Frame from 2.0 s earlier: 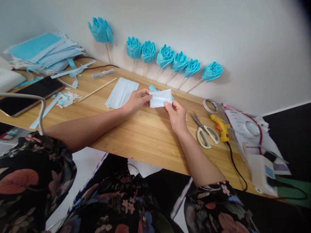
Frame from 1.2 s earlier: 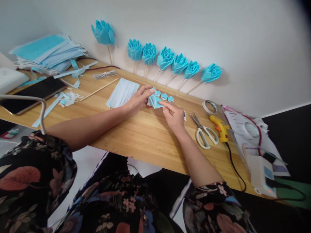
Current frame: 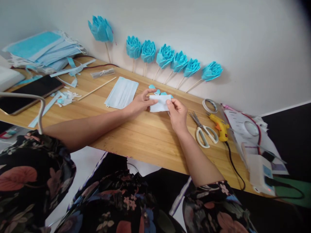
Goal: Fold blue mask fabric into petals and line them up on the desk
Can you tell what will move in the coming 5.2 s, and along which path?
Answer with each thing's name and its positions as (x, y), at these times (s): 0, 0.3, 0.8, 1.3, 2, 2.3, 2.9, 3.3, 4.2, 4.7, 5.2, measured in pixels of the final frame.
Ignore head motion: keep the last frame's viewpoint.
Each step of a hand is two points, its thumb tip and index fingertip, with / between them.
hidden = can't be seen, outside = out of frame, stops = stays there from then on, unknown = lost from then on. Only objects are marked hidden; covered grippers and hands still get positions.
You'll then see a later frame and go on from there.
blue and white mask fabric piece: (160, 103) (159, 106) (159, 103) (154, 101) (156, 103) (156, 105) (159, 105) (156, 103) (156, 102) (157, 103) (155, 106)
left hand: (159, 100)/(158, 91) (158, 104)/(159, 96) (157, 101)/(156, 98) (154, 89)/(156, 94) (159, 100)/(158, 87) (159, 100)/(157, 87) (161, 95)/(160, 99) (161, 101)/(156, 106) (161, 102)/(154, 107) (159, 96)/(156, 106) (159, 106)/(154, 106)
right hand: (167, 100)/(165, 105) (166, 102)/(164, 104) (164, 104)/(164, 100) (164, 107)/(157, 105) (159, 105)/(158, 101) (159, 106)/(156, 102) (160, 103)/(162, 107) (157, 106)/(160, 99) (156, 107)/(157, 108) (158, 104)/(158, 100) (154, 107)/(153, 105)

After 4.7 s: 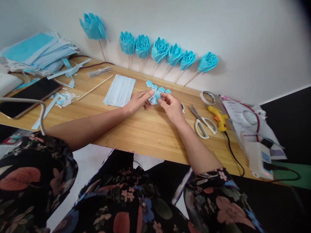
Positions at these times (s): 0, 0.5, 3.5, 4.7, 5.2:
blue and white mask fabric piece: (155, 98) (153, 102) (159, 96) (160, 89) (160, 89)
left hand: (157, 91)/(154, 101) (157, 100)/(153, 101) unknown
right hand: (156, 99)/(156, 95) (153, 102)/(152, 100) (159, 99)/(159, 96) (168, 88)/(166, 86) (166, 89)/(166, 85)

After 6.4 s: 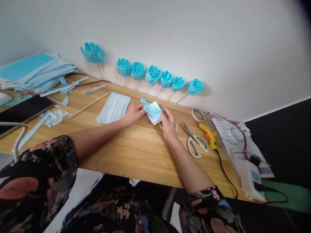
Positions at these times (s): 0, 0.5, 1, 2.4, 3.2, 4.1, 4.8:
blue and white mask fabric piece: (154, 112) (149, 118) (144, 125) (151, 116) (151, 114) (150, 113) (153, 112)

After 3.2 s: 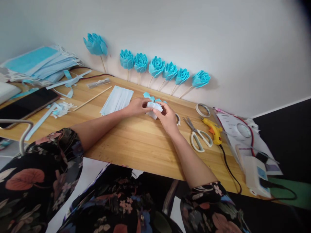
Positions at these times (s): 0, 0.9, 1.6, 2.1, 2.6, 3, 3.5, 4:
left hand: (153, 109)/(153, 106) (154, 106)/(153, 108) (155, 105)/(155, 102) (153, 106)/(154, 105) (155, 103)/(154, 105) (155, 103)/(153, 104) (155, 107)/(152, 108) (153, 106)/(150, 108)
right hand: (154, 110)/(155, 103) (155, 107)/(161, 114) (158, 107)/(156, 107) (156, 109)/(156, 111) (156, 106)/(158, 111) (156, 106)/(157, 110) (158, 106)/(159, 108) (164, 103)/(157, 104)

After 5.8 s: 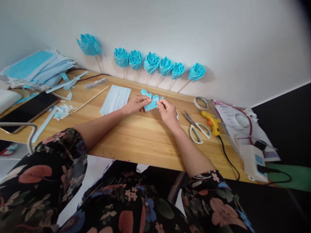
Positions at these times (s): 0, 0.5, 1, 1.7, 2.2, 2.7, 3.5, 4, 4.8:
left hand: (154, 100)/(149, 107) (155, 105)/(150, 109) (156, 104)/(146, 110) (154, 99)/(146, 107) (154, 102)/(150, 105) (154, 104)/(152, 105) (151, 100)/(150, 102) (154, 100)/(154, 103) (151, 104)/(148, 107)
right hand: (156, 101)/(156, 107) (154, 102)/(156, 108) (161, 98)/(159, 107) (158, 99)/(157, 106) (155, 101)/(155, 106) (154, 103)/(155, 107) (160, 99)/(155, 99) (154, 104)/(154, 103) (154, 104)/(154, 106)

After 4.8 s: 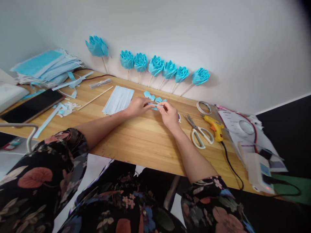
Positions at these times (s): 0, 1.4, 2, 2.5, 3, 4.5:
blue and white mask fabric piece: (155, 107) (138, 122) (138, 122) (140, 120) (149, 110) (151, 105)
right hand: (157, 106)/(157, 108) (141, 119)/(137, 118) (141, 123)/(138, 121) (141, 120)/(139, 120) (151, 109)/(151, 108) (162, 101)/(155, 110)

